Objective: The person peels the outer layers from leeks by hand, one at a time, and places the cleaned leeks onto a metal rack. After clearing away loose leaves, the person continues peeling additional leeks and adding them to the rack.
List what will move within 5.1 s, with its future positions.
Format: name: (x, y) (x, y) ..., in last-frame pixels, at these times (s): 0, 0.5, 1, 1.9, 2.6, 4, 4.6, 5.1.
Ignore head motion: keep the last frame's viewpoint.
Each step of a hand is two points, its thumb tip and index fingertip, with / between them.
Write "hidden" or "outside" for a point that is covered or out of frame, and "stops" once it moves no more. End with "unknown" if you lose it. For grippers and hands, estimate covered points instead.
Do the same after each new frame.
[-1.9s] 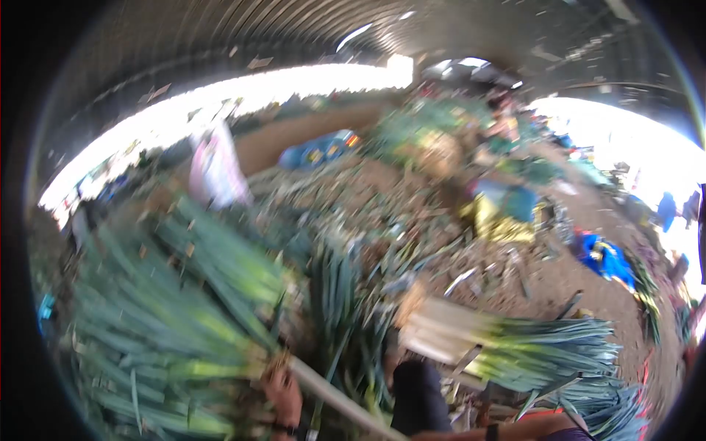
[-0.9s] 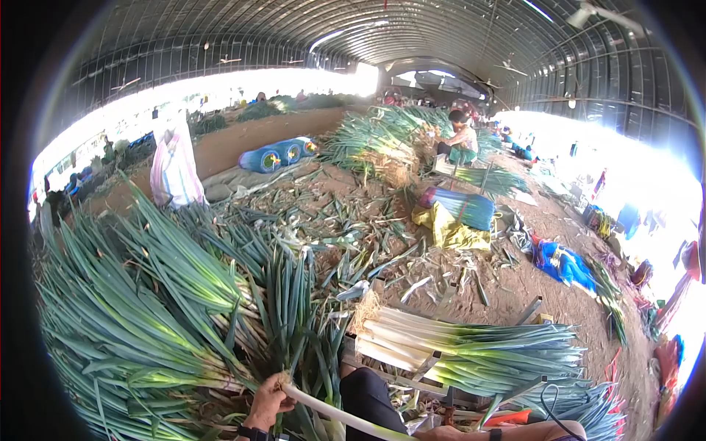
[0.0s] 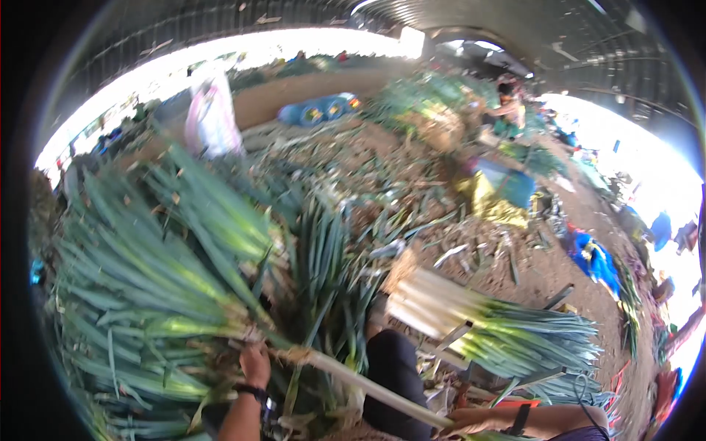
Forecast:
leek with long white stem: (441, 422) (414, 418) (378, 386) (414, 402) (458, 335) (515, 334) (503, 273) (483, 290)
left hand: (265, 349)/(264, 347) (287, 335)/(290, 325) (326, 363)/(330, 348) (342, 378)/(339, 373) (270, 352)/(271, 351) (253, 324)/(256, 333) (384, 274)/(381, 272) (434, 278)/(432, 273)
right hand: (438, 436)/(431, 437) (416, 418)/(401, 435) (435, 431)/(431, 424) (460, 428)/(458, 418) (453, 356)/(449, 324) (543, 350)/(539, 330) (520, 283)/(517, 273) (495, 297)/(496, 291)

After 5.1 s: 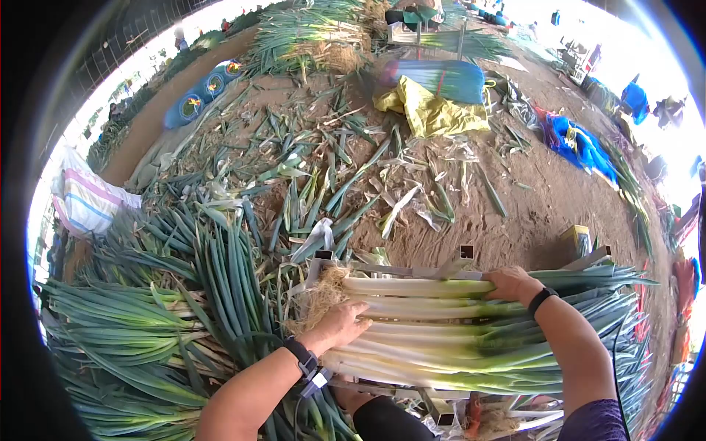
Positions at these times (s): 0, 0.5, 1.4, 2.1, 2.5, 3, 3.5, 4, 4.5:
leek with long white stem: (463, 288) (457, 292) (452, 288) (445, 291) (448, 288) (450, 289) (452, 286) (450, 292) hidden
left hand: (370, 323)/(366, 307) (377, 308)/(369, 288) (374, 296)/(369, 288) (378, 287)/(370, 286) (380, 281)/(373, 273) (388, 285)/(380, 280) (380, 276)/(379, 267) outside outside
right hand: (485, 298)/(484, 281) (468, 303)/(471, 286) (466, 305)/(473, 291) (463, 304)/(469, 292) (464, 300)/(470, 290) (463, 299)/(469, 290) (459, 296)/(469, 285) (467, 296)/(471, 280) outside/(337, 440)

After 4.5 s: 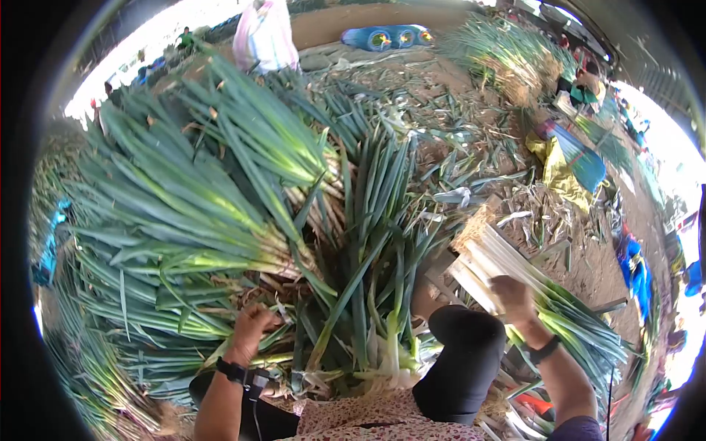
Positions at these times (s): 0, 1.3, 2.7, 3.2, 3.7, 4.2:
leek with broad green leaves: hidden (193, 260) (208, 258) (212, 263) (216, 275) (227, 268)
left hand: (270, 311)/(269, 317) (205, 321)/(212, 320) (202, 318)/(204, 298) (204, 308)/(201, 297) (176, 309)/(185, 286) (202, 311)/(206, 296)
right hand: (492, 290)/(490, 283) (275, 368)/(271, 353) (229, 354)/(236, 321) (244, 348)/(254, 337) (248, 341)/(249, 312) (227, 340)/(230, 314)

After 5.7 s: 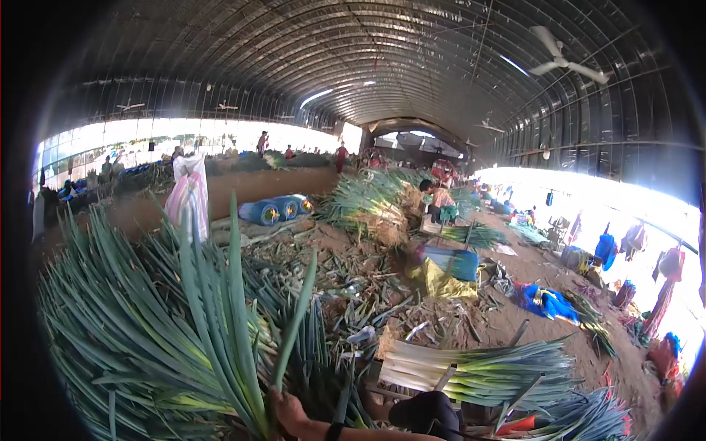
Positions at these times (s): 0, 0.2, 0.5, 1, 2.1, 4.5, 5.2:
leek with broad green leaves: (245, 391) (246, 396) (234, 401) (209, 404) (159, 413) hidden (134, 392)
green outer leek leaf: (296, 320) (312, 338) (334, 361) (324, 395) stops
left hand: (280, 439)/(273, 427) (280, 440)/(270, 427) (254, 430)/(257, 423) (193, 407)/(213, 402) (145, 419)/(156, 403) unknown
right hand: (270, 391)/(271, 400) (276, 391)/(274, 402) (289, 395)/(293, 398) outside/(253, 433) outside unknown

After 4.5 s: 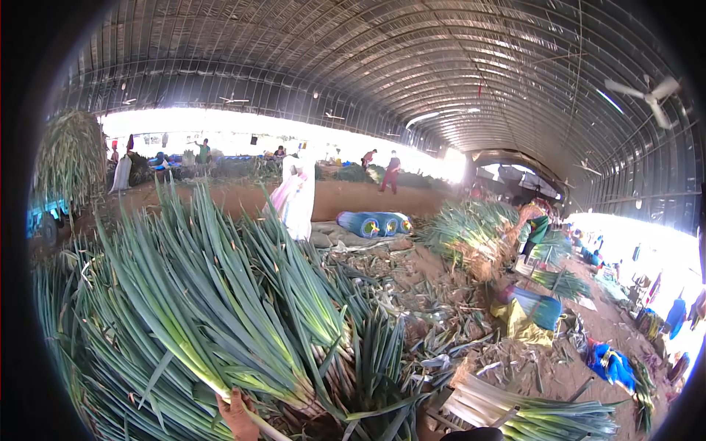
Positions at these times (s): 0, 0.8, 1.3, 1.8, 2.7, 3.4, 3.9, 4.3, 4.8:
leek with broad green leaves: hidden (204, 360) (192, 361) (181, 363) (243, 384) (224, 380) (201, 392) (131, 378) (223, 382)

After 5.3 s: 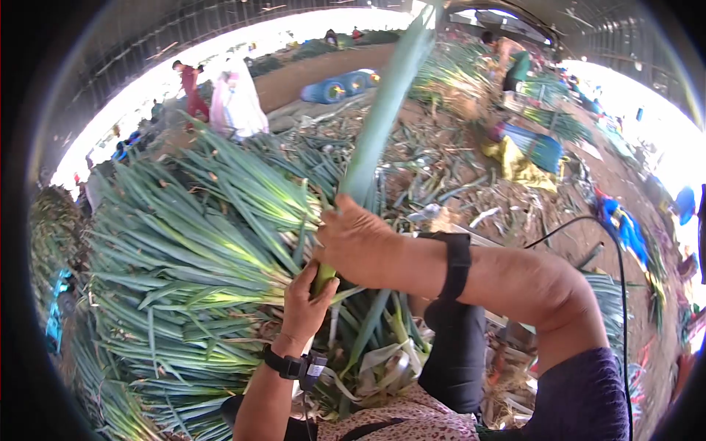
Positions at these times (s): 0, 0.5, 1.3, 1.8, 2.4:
leek with broad green leaves: (344, 220) (516, 256) (522, 299) stops
left hand: (337, 282)/(329, 262) (401, 295)/(403, 270) (316, 359)/(314, 354) (317, 370)/(317, 365) (418, 277)/(417, 269)
right hand: (349, 263)/(338, 254) (530, 268)/(519, 249) (532, 309)/(525, 296) (523, 304)/(520, 290) (535, 318)/(539, 309)

